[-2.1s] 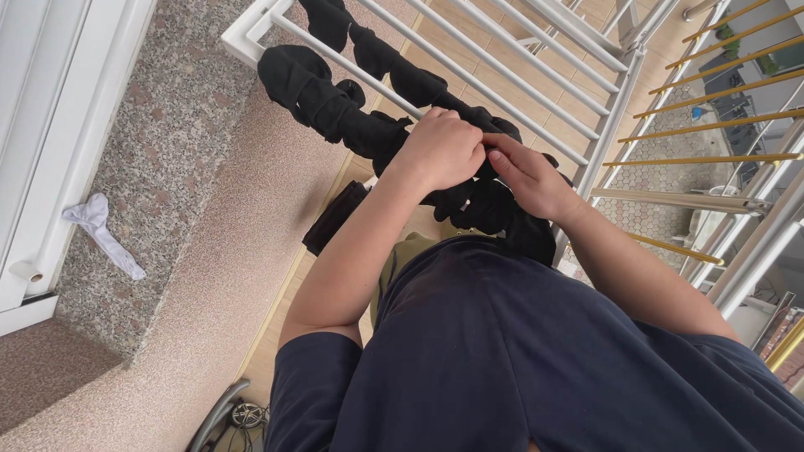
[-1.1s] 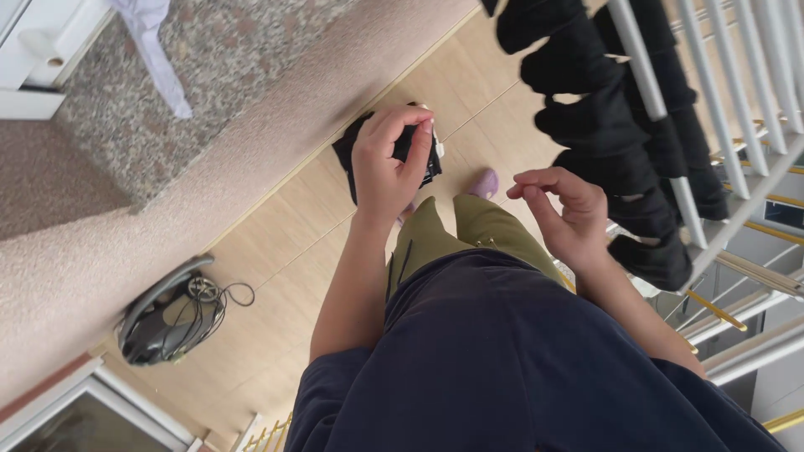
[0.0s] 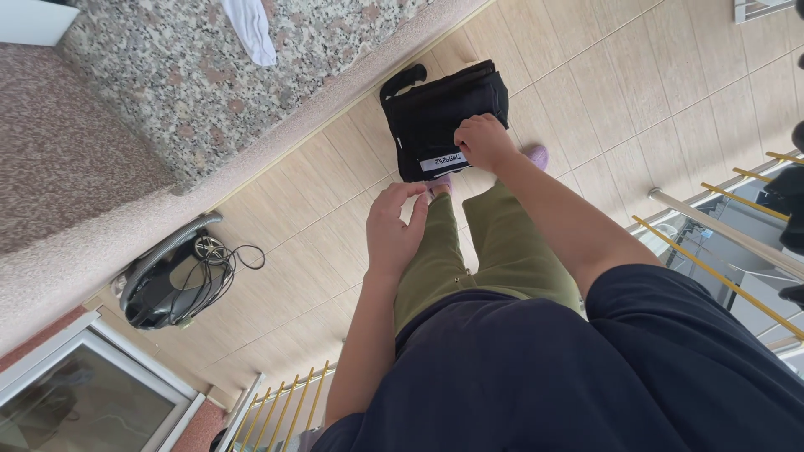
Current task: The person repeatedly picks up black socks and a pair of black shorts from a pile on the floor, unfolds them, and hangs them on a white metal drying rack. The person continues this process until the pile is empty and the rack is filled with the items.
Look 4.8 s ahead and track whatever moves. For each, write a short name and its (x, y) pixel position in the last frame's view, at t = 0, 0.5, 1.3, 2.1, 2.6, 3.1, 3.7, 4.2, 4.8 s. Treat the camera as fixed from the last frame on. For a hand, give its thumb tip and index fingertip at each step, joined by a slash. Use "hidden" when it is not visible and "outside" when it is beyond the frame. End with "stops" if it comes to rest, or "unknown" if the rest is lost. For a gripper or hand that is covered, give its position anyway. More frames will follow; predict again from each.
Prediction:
black sock: (462, 133) (613, 294) outside outside outside outside outside outside outside
left hand: (426, 196)/(428, 191) (525, 259)/(529, 252) outside outside outside outside outside outside outside
right hand: (460, 144)/(463, 145) (652, 274)/(677, 264) outside outside outside outside outside outside outside

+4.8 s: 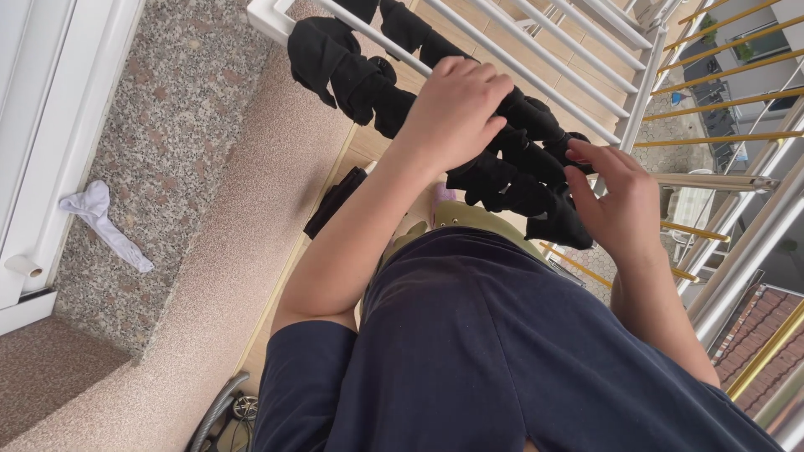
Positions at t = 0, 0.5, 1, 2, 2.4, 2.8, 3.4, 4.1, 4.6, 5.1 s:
black sock: hidden hidden (331, 217) (290, 269) (349, 243) (450, 202) (530, 77) (453, 77) (466, 78) (446, 65)
left hand: (502, 121)/(500, 99) (300, 212)/(303, 210) (265, 264)/(267, 260) (239, 260)/(256, 244) (273, 250)/(281, 246) (286, 170)/(293, 145) (435, 88)/(432, 86) (410, 77)/(427, 62) (419, 91)/(428, 91) (430, 101)/(453, 111)
right hand: (571, 170)/(568, 151) (377, 221)/(368, 219) (352, 233)/(346, 226) (300, 271)/(295, 247) (400, 222)/(399, 220) (599, 189)/(599, 188) (598, 33)/(595, 36) (458, 32)/(461, 50) (465, 62)/(469, 38) (456, 64)/(431, 41)

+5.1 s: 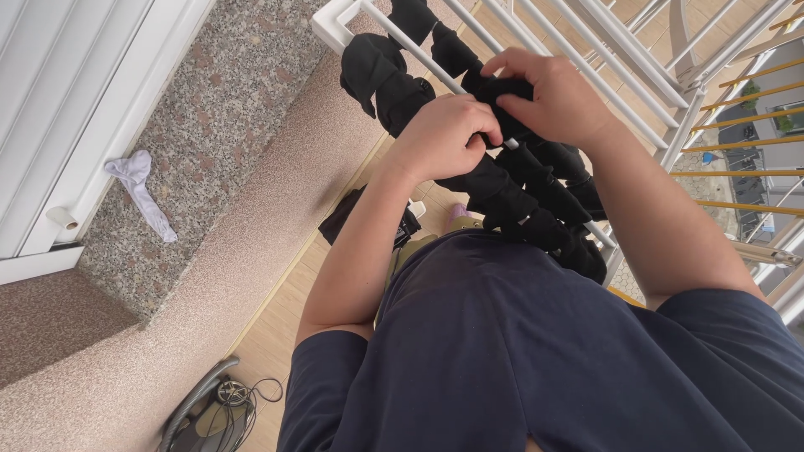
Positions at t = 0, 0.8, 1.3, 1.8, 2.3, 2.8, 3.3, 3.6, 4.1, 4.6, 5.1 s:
black sock: (498, 103) (522, 164) (487, 121) stops
black boxer shorts with grey waistband: (393, 227) (393, 227) (393, 227) (393, 227) (393, 227) (384, 228) (403, 238) (405, 213) (414, 236) (401, 196) (415, 207)
left hand: (477, 134)/(497, 147) (521, 127)/(498, 137) (362, 141)/(381, 141) (272, 232)/(284, 235) (281, 266)/(290, 268) (297, 272)/(297, 267) (302, 269)/(297, 260) (286, 299)/(287, 285) (215, 377)/(219, 377) (181, 281)/(182, 257) (217, 257)/(215, 259)
right hand: (507, 103)/(487, 78) (548, 184)/(539, 155) (473, 216)/(464, 214) (363, 224)/(361, 220) (382, 231)/(389, 215) (363, 231)/(367, 234) (326, 266)/(333, 262) (318, 303)/(325, 262) (407, 308)/(391, 299) (454, 294)/(434, 270) (444, 287)/(445, 296)

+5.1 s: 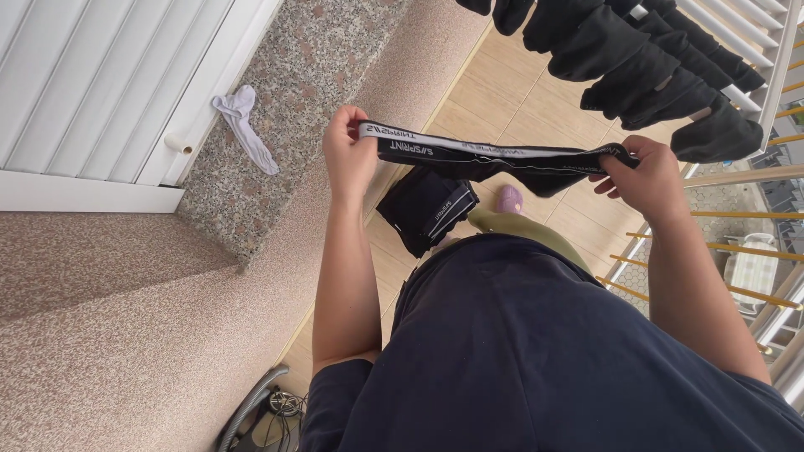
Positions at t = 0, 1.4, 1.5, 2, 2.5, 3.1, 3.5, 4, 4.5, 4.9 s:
black boxer shorts with grey waistband: (496, 158) (552, 179) (550, 180) (616, 143) (772, 116) outside outside outside outside outside
left hand: (363, 137)/(368, 130) (394, 152)/(423, 142) (405, 139)/(433, 129) (504, 76)/(493, 73) (733, 134)/outside outside outside outside outside outside
right hand: (607, 155)/(609, 165) (751, 187)/(709, 159) (752, 191)/(722, 174) outside outside outside outside outside outside outside

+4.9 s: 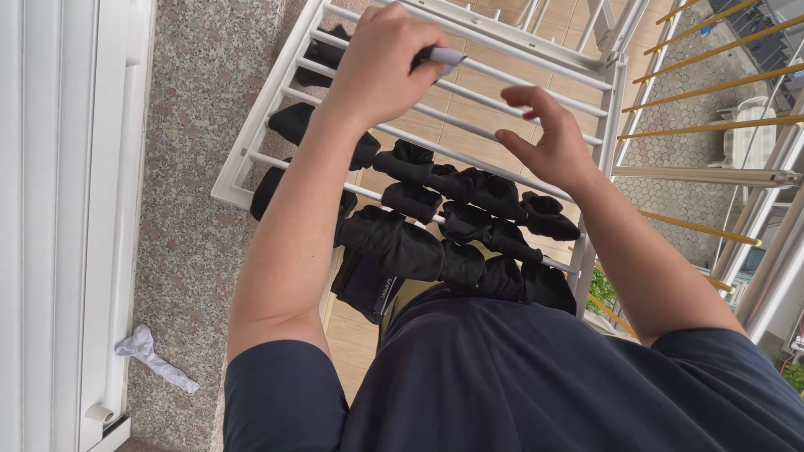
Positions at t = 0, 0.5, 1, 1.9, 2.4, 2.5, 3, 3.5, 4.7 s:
black boxer shorts with grey waistband: (421, 58) (442, 77) (450, 109) (479, 96) (469, 95) (467, 102) (481, 147) (481, 147) hidden
left hand: (447, 61)/(437, 72) outside/(321, 27) (343, 53)/(334, 72) (400, 44)/(381, 57) (377, 62)/(377, 59) (358, 48)/(357, 53) (372, 92)/(359, 77) (274, 378)/(279, 371) (311, 391)/(311, 387)
right hand: (498, 134)/(505, 96) (529, 115)/(518, 103) (597, 159)/(593, 152) (560, 127)/(568, 126) (579, 133)/(578, 129) (585, 135)/(585, 135) (591, 164)/(593, 153) (430, 375)/(431, 376) (381, 284)/(369, 276)

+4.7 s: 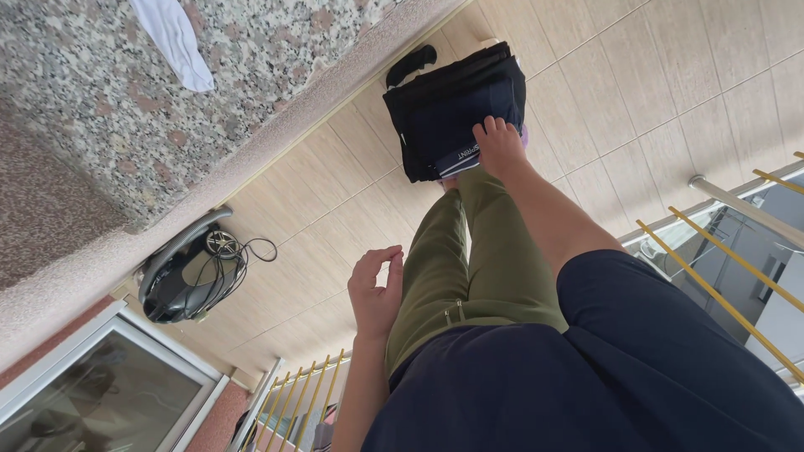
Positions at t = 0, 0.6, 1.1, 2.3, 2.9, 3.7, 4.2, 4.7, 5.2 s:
navy boxer shorts: (467, 126) (467, 246) outside outside outside outside outside outside outside
left hand: (398, 255)/(402, 249) (468, 304)/(449, 258) outside outside outside outside outside outside outside
right hand: (483, 153)/(480, 132) (502, 235)/(493, 231) outside outside outside outside outside outside unknown

